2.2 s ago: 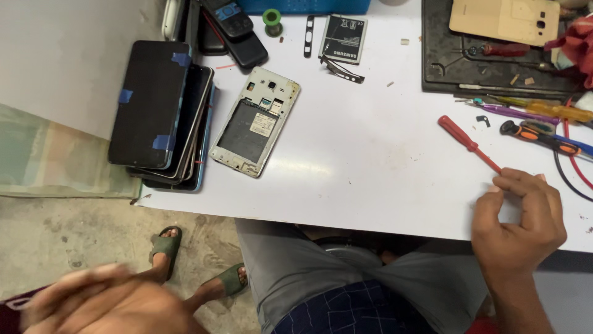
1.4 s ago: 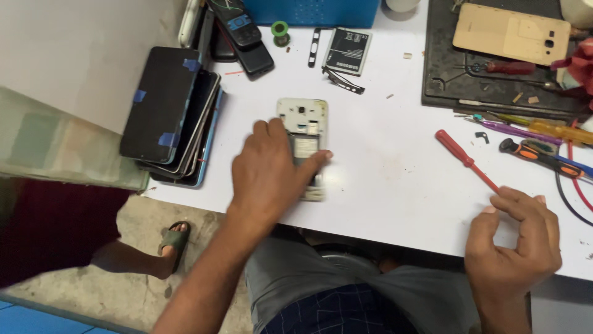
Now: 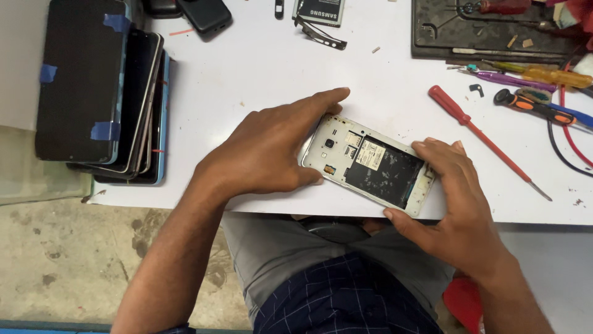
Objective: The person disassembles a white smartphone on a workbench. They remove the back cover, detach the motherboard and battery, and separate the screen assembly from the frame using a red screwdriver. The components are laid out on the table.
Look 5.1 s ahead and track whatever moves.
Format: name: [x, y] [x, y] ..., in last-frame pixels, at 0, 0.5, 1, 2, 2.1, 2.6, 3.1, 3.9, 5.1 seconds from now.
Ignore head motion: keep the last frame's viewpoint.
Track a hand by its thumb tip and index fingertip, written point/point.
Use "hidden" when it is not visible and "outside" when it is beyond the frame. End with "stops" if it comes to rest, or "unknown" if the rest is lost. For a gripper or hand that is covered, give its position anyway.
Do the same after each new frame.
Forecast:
curved black bracket with thin wire: [322, 36] [322, 36] [322, 36] [322, 36] [322, 36] [322, 36] outside [226, 57] [226, 57]
left hand: [316, 184]/[340, 91] [318, 187]/[342, 102] [318, 190]/[341, 120] [338, 122]/[324, 85] [336, 123]/[324, 81] [300, 44]/[279, 23] outside [332, 189]/[338, 121] [329, 190]/[339, 141]
right hand: [389, 214]/[419, 148] [389, 219]/[417, 153] [396, 214]/[417, 145] [403, 203]/[428, 146] [409, 198]/[432, 145] [409, 195]/[431, 150] [414, 187]/[435, 154] [408, 200]/[433, 158] [394, 214]/[422, 164]

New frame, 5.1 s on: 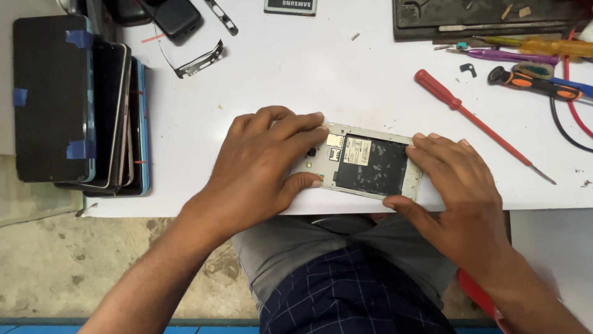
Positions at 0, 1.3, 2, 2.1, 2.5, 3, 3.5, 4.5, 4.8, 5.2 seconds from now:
white smartphone without back cover: [357, 161] [376, 156] [363, 151] [356, 144] [332, 139] [325, 135] [333, 141] [343, 154] [344, 154] [347, 158]
left hand: [317, 183]/[323, 133] [334, 162]/[338, 141] [310, 147]/[286, 106] [305, 137]/[265, 101] [342, 153]/[320, 118] [358, 158]/[314, 107] [371, 172]/[299, 101] [364, 187]/[318, 112] [364, 188]/[320, 111] [381, 196]/[321, 110]
right hand: [386, 203]/[412, 150] [416, 165]/[424, 144] [406, 174]/[417, 155] [395, 174]/[408, 153] [370, 183]/[378, 164] [373, 192]/[361, 181] [387, 162]/[374, 143] [371, 166]/[360, 157] [374, 166]/[361, 157] [381, 168]/[365, 166]

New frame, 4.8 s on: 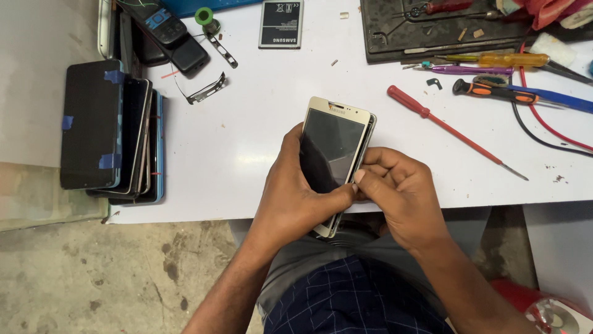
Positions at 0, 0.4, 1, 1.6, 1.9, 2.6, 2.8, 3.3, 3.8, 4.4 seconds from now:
white smartphone without back cover: [333, 163] [335, 166] [351, 163] [375, 173] [348, 172] [338, 163] [346, 163] [353, 152] [352, 150] [347, 143]
left hand: [349, 191]/[310, 127] [365, 198]/[311, 126] [318, 153]/[331, 155] [364, 184]/[365, 179] [320, 175]/[331, 172] [305, 165]/[317, 164] [318, 164]/[331, 164] [322, 161]/[328, 145] [319, 161]/[320, 139] [330, 150]/[308, 129]
right hand: [361, 174]/[350, 166] [368, 175]/[353, 174] [392, 151]/[371, 152] [396, 143]/[374, 152] [381, 148]/[356, 147] [374, 139]/[349, 138] [378, 137]/[354, 133] [385, 130]/[360, 123] [388, 130]/[365, 122] [377, 150]/[377, 127]

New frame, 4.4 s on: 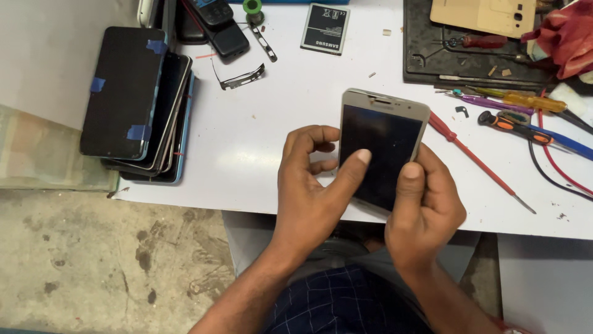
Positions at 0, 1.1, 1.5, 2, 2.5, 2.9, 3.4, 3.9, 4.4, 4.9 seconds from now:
white smartphone without back cover: [380, 155] [344, 162] [344, 164] [345, 179] [344, 183] [340, 180] [335, 168] [336, 171] [332, 174] [307, 172]
left hand: [364, 158]/[341, 135] [345, 191]/[328, 131] [342, 189]/[322, 130] [336, 214]/[336, 147] [332, 224]/[338, 155] [335, 215]/[331, 145] [329, 197]/[322, 139] [329, 196]/[322, 141] [329, 203]/[322, 143] [272, 153]/[321, 122]
right hand: [410, 165]/[409, 144] [352, 191]/[359, 186] [350, 192]/[356, 187] [352, 220]/[338, 198] [352, 226]/[341, 208] [356, 223]/[359, 199] [346, 213]/[352, 206] [346, 214]/[351, 203] [347, 207]/[345, 198] [365, 206]/[370, 172]

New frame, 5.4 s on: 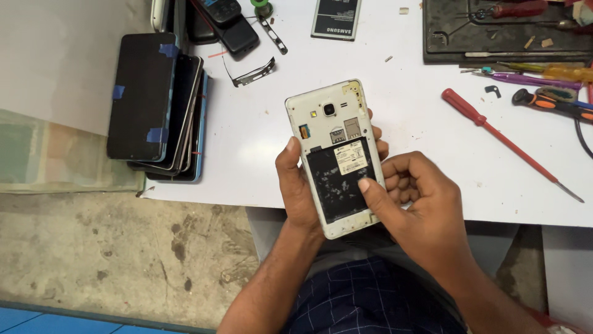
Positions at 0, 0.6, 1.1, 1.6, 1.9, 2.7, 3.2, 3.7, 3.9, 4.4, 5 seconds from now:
white smartphone without back cover: [337, 160] [345, 161] [347, 162] [362, 179] [377, 192] [361, 167] [362, 148] [381, 142] [377, 141] [377, 144] [364, 146]
left hand: [291, 140]/[360, 117] [351, 177]/[368, 127] [354, 176]/[366, 125] [362, 179]/[388, 157] [370, 201]/[383, 178] [323, 136]/[379, 127] [353, 148]/[346, 116] [394, 154]/[371, 115] [396, 146]/[352, 111] [373, 140]/[362, 113] [332, 130]/[357, 125]
right hand: [365, 184]/[376, 178] [372, 180]/[388, 178] [382, 179]/[397, 175] [399, 163]/[417, 125] [385, 180]/[392, 128] [365, 211]/[387, 188] [386, 202]/[390, 196] [409, 192]/[408, 181] [411, 191]/[408, 183] [439, 177]/[428, 174] [428, 168]/[408, 164]

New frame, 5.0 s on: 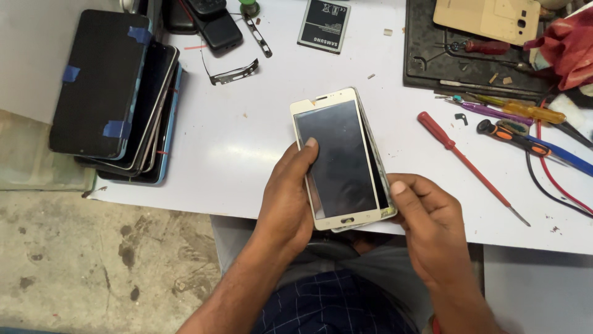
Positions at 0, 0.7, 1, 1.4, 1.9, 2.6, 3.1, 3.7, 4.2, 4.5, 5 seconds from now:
white smartphone without back cover: [341, 160] [345, 171] [331, 155] [333, 154] [340, 153] [348, 150] [397, 154] [446, 166] [435, 173] [420, 169] [377, 170]
left hand: [312, 142]/[335, 138] [310, 151]/[336, 153] [289, 147]/[318, 143] [292, 150]/[317, 140] [297, 152]/[326, 143] [312, 152]/[336, 137] [374, 161]/[390, 142] [378, 143]/[375, 97] [392, 150]/[374, 108] [379, 150]/[365, 111] [308, 144]/[369, 136]
right hand: [399, 185]/[380, 180] [391, 194]/[384, 181] [358, 211]/[390, 171] [333, 223]/[387, 166] [343, 215]/[392, 167] [352, 215]/[398, 162] [389, 203]/[427, 137] [514, 187]/[422, 163] [508, 193]/[413, 168] [456, 207]/[408, 155] [358, 209]/[409, 156]

